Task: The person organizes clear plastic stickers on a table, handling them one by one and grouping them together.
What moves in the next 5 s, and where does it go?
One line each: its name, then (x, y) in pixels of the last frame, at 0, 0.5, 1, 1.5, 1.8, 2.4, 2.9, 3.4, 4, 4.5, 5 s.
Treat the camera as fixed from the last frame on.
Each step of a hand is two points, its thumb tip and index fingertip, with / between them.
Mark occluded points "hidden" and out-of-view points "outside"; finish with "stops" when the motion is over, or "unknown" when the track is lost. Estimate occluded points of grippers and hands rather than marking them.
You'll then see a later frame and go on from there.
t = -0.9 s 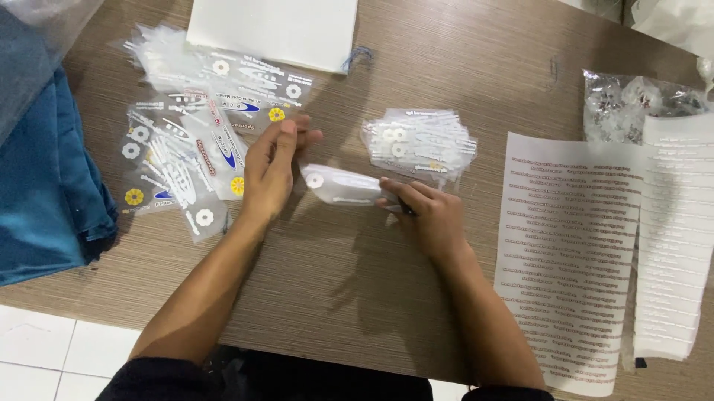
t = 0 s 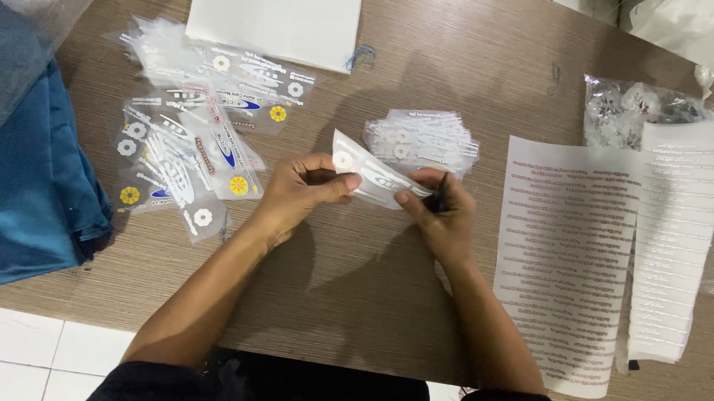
clear sticker with white flower print: (374, 178) (363, 198) (342, 172) (346, 164) (353, 166) (345, 174) (344, 172) (341, 174) (338, 168) (348, 178) hidden
clear sticker with yellow flower and blue logo: hidden hidden hidden hidden (374, 198) (407, 141) (414, 137) (366, 157) (363, 169) (357, 170) (386, 170)
small black thread snips: (438, 196) (429, 196) (426, 216) (415, 220) (424, 214) (465, 194) (466, 193) (387, 234) (402, 223) (415, 215) (441, 196)
left hand: (363, 181)/(355, 172) (364, 239)/(375, 165) (356, 201)/(361, 147) (352, 178)/(356, 140) (363, 199)/(369, 157) (343, 196)/(354, 134) (342, 195)/(343, 128) (350, 182)/(352, 143) (346, 160)/(366, 153) (359, 171)/(375, 163) (363, 192)/(357, 159)
right hand: (393, 193)/(410, 176) (396, 193)/(399, 197) (388, 213)/(392, 193) (380, 211)/(377, 205) (394, 200)/(393, 197) (445, 173)/(446, 169) (447, 178)/(449, 170) (381, 215)/(374, 210) (370, 233)/(363, 222) (388, 204)/(394, 196) (411, 184)/(409, 176)

